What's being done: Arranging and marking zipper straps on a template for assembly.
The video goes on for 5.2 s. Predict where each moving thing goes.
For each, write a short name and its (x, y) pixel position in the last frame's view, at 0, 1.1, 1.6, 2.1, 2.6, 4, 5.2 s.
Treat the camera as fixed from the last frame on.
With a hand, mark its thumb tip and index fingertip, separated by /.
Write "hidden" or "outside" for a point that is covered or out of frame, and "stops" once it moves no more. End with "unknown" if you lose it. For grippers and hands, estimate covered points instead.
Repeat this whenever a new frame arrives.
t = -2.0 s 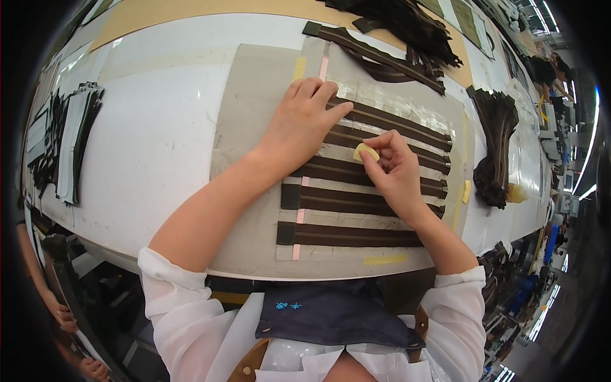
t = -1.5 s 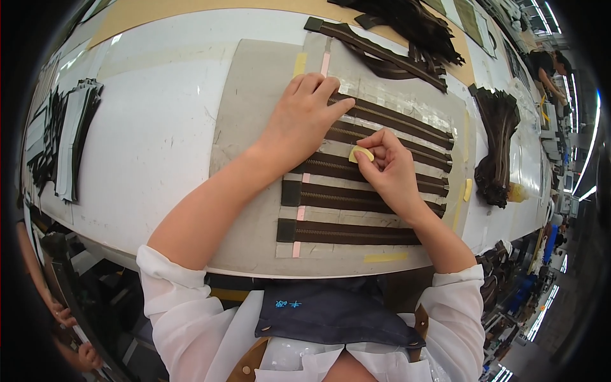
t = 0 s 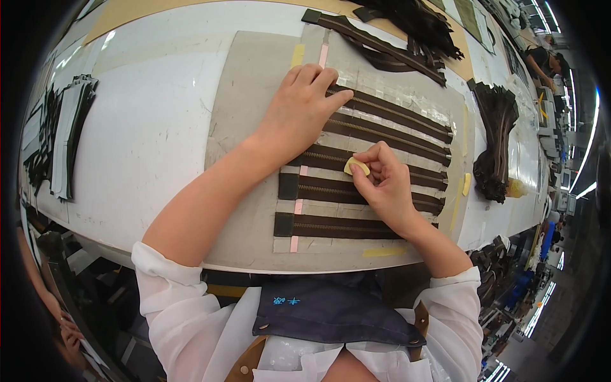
yellow tailor's chalk: (355, 166) (354, 176) (360, 174) (354, 177) (359, 183) (349, 214) (355, 219)
right hand: (352, 166)/(359, 163) (350, 178)/(356, 172) (356, 173)/(362, 168) (350, 178)/(356, 174) (356, 180)/(362, 177) (346, 214)/(352, 210) (348, 220)/(357, 214)

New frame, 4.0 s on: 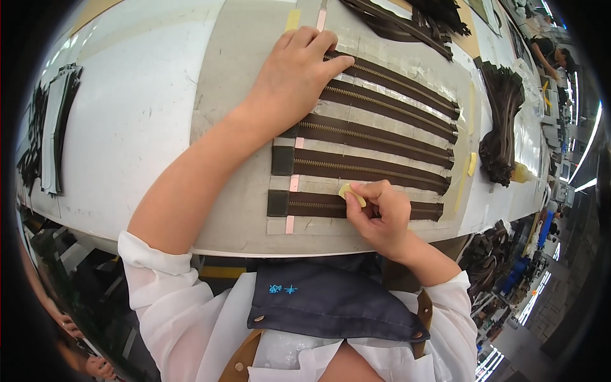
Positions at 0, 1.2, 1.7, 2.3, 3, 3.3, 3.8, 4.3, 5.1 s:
yellow tailor's chalk: (350, 193) (356, 199) (343, 215) (375, 209) (470, 185) stops
brown zipper strap: (366, 169) (366, 169) (366, 169) (366, 169) (374, 168) (372, 166) (367, 198) (371, 204) (371, 205)
brown zipper strap: (334, 205) (334, 205) (334, 205) (334, 205) (334, 205) (334, 205) (334, 205) (334, 205) (372, 211)
left hand: (315, 71)/(345, 60) (316, 71)/(344, 61) (323, 73)/(345, 57) (313, 66)/(346, 57) (273, 148)/(274, 133) (278, 159)/(277, 138) (264, 177)/(268, 177) (266, 181)/(273, 181) (284, 207)/(285, 186)
right hand: (346, 193)/(354, 189) (349, 199)/(358, 193) (339, 217)/(346, 210) (373, 214)/(382, 199) (439, 177)/(448, 171) (427, 192)/(435, 188) (426, 219)/(431, 215) (433, 215)/(436, 212) (425, 212)/(435, 202)

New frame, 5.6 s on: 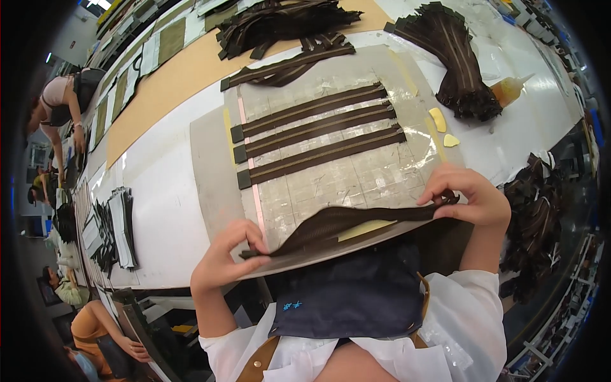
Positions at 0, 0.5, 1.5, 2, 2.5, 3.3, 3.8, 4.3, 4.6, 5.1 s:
brown zipper strap: (348, 218) (325, 157) (324, 180) (321, 133) (306, 116) (466, 25) hidden hidden hidden hidden
brown zipper strap: (287, 64) (287, 64) (287, 64) (287, 64) (287, 64) (287, 64) (287, 64) (287, 64) (280, 67) (288, 82)
left hand: (268, 262)/(259, 252) (257, 185)/(247, 177) (242, 206)/(235, 195) (258, 171)/(250, 156) (249, 139)/(241, 120) (233, 123)/(240, 119) (235, 124)/(239, 120) (237, 122)/(241, 119) (234, 125)/(239, 121) (229, 118)/(205, 99)
right hand: (434, 215)/(424, 199) (393, 137)/(398, 128) (401, 156)/(401, 142) (390, 139)/(390, 119) (368, 102)/(367, 84) unknown

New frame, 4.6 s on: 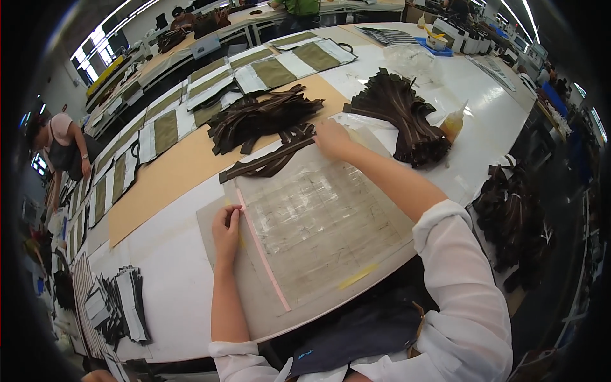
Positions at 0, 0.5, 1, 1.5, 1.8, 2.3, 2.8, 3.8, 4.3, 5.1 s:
brown zipper strap: (268, 159) (278, 170) (291, 188) (298, 203) (289, 198) (291, 195) (295, 191) (297, 191) (292, 191) (292, 189)
left hand: (236, 211)/(239, 208) (234, 204)/(212, 188) (251, 219)/(250, 228) (237, 228)/(236, 220) (230, 226)/(227, 216) (240, 215)/(233, 209) (249, 218)/(242, 212) (271, 225)/(249, 211) (270, 227)/(247, 212) (268, 229)/(248, 213)
right hand: (314, 143)/(315, 133) (240, 211)/(242, 208) (326, 159)/(332, 154) (355, 174)/(346, 158) (349, 170)/(343, 154) (353, 165)/(350, 162) (355, 162)/(354, 159) (362, 159)/(362, 159) (357, 162)/(358, 160) (355, 160)/(354, 159)

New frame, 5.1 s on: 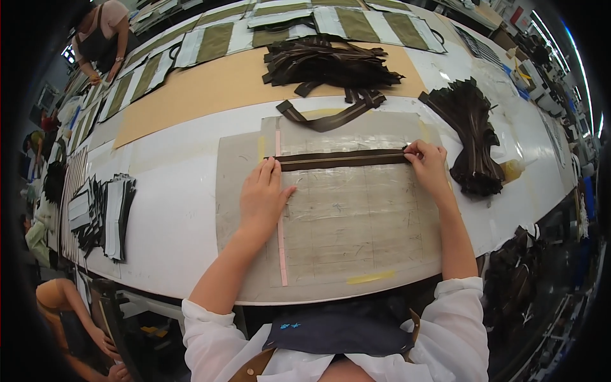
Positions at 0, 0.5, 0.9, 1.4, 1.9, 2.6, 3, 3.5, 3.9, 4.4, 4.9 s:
brown zipper strap: (330, 122) (330, 122) (330, 122) (330, 122) (330, 122) (330, 122) (330, 122) (330, 122) (318, 123) (298, 148) (312, 142)
left hand: (291, 187)/(277, 163) (287, 189)/(275, 164) (286, 189)/(275, 164) (287, 188)/(275, 163) (289, 188)/(279, 164) (274, 182)/(275, 156) (271, 185)/(278, 161) (273, 183)/(277, 160) (270, 179)/(275, 156) (270, 168)/(270, 155) (259, 165)/(255, 157)
right hand: (409, 155)/(409, 152) (408, 158)/(408, 157) (406, 157)/(406, 157) (406, 158)/(408, 158) (407, 159)/(406, 157) (284, 203)/(282, 153) (346, 198)/(351, 150) (375, 155)/(381, 130) (321, 127)/(317, 113) (313, 146)/(310, 141) (375, 103)/(376, 98)

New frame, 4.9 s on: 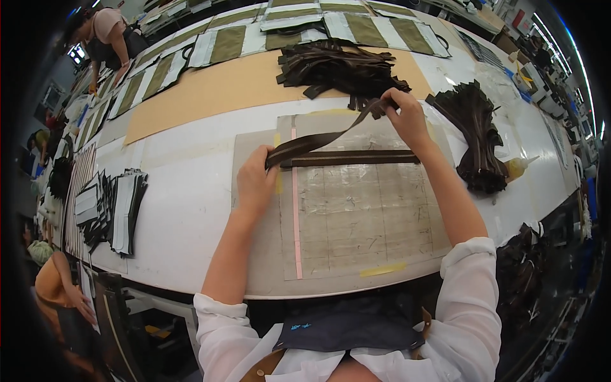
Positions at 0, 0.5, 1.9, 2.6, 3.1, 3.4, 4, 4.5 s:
brown zipper strap: (329, 138) (353, 172) (347, 183) (359, 179) stops
left hand: (276, 159)/(273, 151) (290, 181)/(296, 164) (276, 190)/(274, 180) (284, 180)/(279, 176) (289, 180)/(284, 176) (291, 184)/(284, 177) stops
right hand: (387, 103)/(388, 98) (422, 166)/(420, 162) (412, 187)/(412, 172) (428, 173)/(430, 164) (422, 180)/(422, 177) stops

